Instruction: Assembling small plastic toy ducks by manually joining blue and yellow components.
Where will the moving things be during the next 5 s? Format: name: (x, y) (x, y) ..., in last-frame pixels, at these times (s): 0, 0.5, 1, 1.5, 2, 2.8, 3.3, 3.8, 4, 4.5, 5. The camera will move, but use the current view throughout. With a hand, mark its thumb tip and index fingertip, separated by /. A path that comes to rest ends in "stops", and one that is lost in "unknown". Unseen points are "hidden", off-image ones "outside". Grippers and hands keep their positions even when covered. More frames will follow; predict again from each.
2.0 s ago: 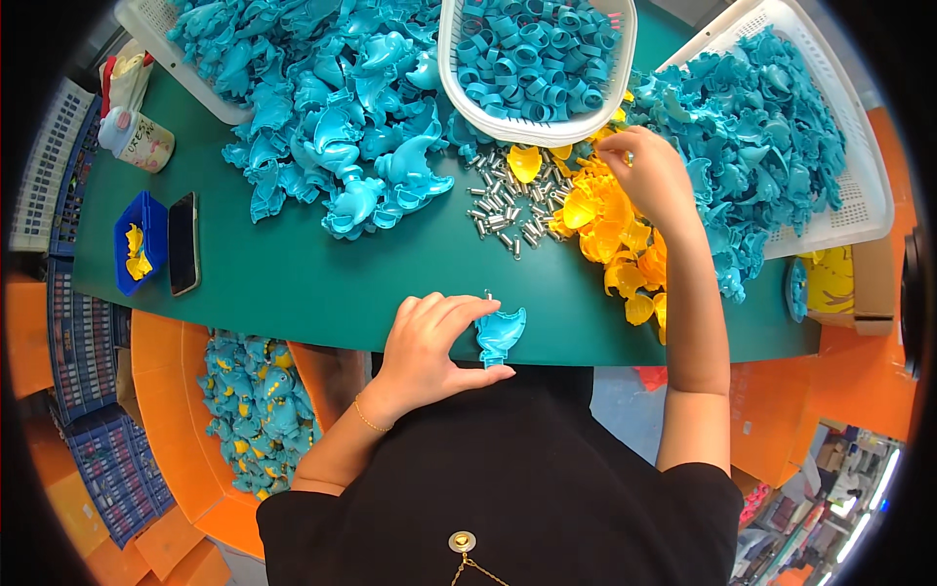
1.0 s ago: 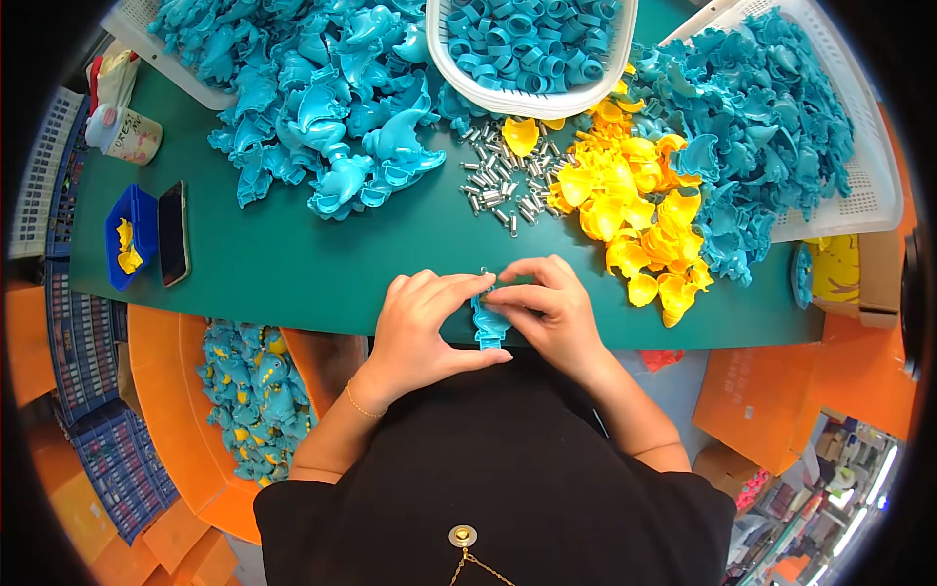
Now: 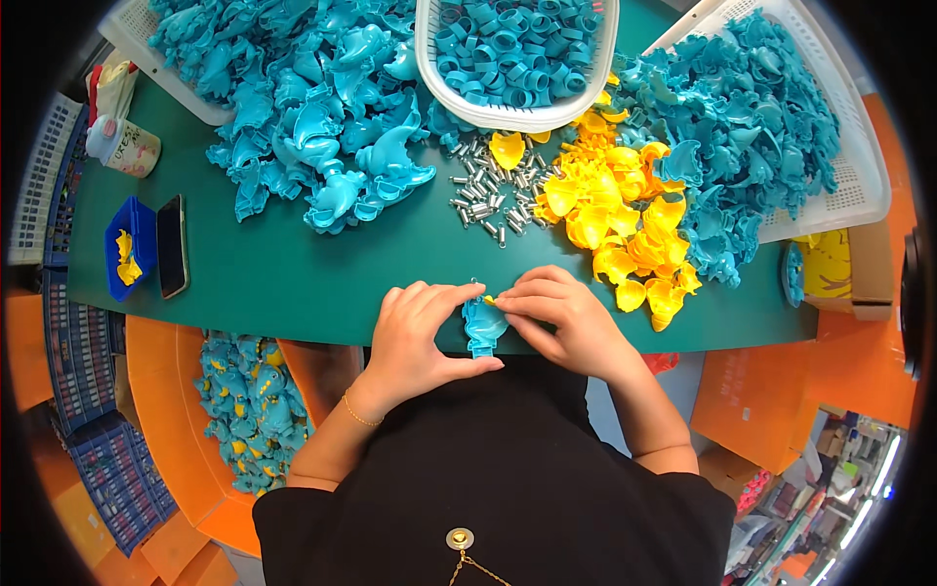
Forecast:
small yellow spiked strip: (490, 300) (495, 297) (495, 295) (491, 293) (490, 293) (487, 292) (478, 288) (473, 293) (473, 290) hidden hidden
yellow rounded belly piece: hidden hidden (489, 320) (481, 319) (478, 319) (468, 315) stops
matching blue toy shell half: (679, 163) (679, 163) (679, 163) (679, 163) (679, 163) (675, 161) (592, 279) (528, 294) (508, 301) (471, 315) (470, 317)
left hand: (492, 364)/(478, 291) (492, 361)/(477, 290) (491, 354)/(479, 286) (493, 351)/(480, 286) (497, 351)/(480, 286) (490, 352)/(469, 283) (480, 352)/(460, 280) (480, 354)/(458, 281) (480, 351)/(460, 276) (469, 352)/(462, 275) (471, 352)/(464, 274)
right hand: (516, 324)/(502, 306) (582, 211)/(570, 194) (504, 333)/(496, 311) (494, 325)/(488, 303) (485, 315)/(481, 308) (687, 187)/(688, 170) (627, 275)/(618, 264) (519, 327)/(543, 270) (513, 345)/(522, 281) (489, 359)/(477, 297) (492, 358)/(479, 299)

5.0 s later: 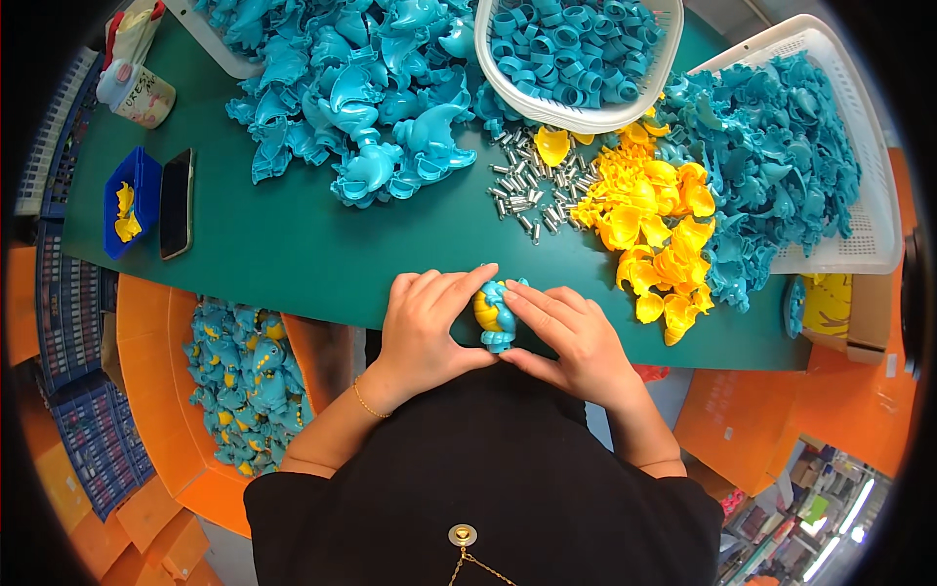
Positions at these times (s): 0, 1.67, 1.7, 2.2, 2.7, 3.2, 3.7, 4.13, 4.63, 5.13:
blue toy shell half with metal pin: (490, 318) (515, 301) (515, 304) (515, 342) (505, 325) (530, 318) (500, 332) (462, 307) (459, 293) (446, 351)
small yellow spiked strip: hidden hidden hidden hidden (493, 321) (523, 317) hidden hidden hidden hidden
yellow rounded belly piece: (485, 311) (510, 307) (510, 308) (514, 340) (509, 333) (503, 326) (498, 318) (456, 298) (453, 285) (446, 345)
matching blue toy shell half: (501, 314) (523, 290) (525, 293) (532, 321) (521, 307) (542, 307) (505, 341) (474, 299) (475, 284) (460, 336)
blue plastic ring: hidden hidden hidden hidden hidden hidden hidden hidden (508, 298) (483, 341)
left hand: (488, 347)/(496, 267) (509, 355)/(498, 281) (504, 352)/(494, 282) (504, 379)/(506, 300) (490, 334)/(499, 291) (514, 329)/(517, 309) (520, 368)/(512, 292) (467, 324)/(477, 264) (478, 308)/(477, 260) (474, 369)/(461, 313)
right hand: (511, 355)/(508, 295) (509, 336)/(537, 279) (513, 336)/(539, 277) (519, 370)/(536, 307) (522, 346)/(529, 292) (525, 337)/(528, 301) (503, 334)/(516, 299) (599, 85)/(593, 75) (517, 303)/(512, 280) (495, 358)/(488, 334)

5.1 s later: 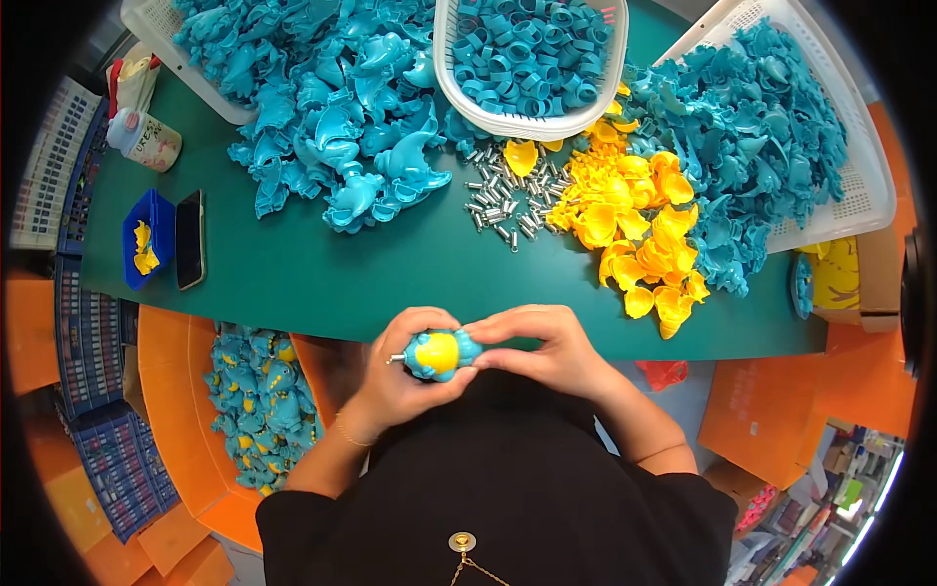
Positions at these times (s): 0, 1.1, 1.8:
left hand: (466, 376)/(447, 322) (477, 346)/(483, 328) (485, 359)/(486, 341)
right hand: (484, 363)/(474, 340) (531, 293)/(519, 288) (507, 285)/(497, 288)

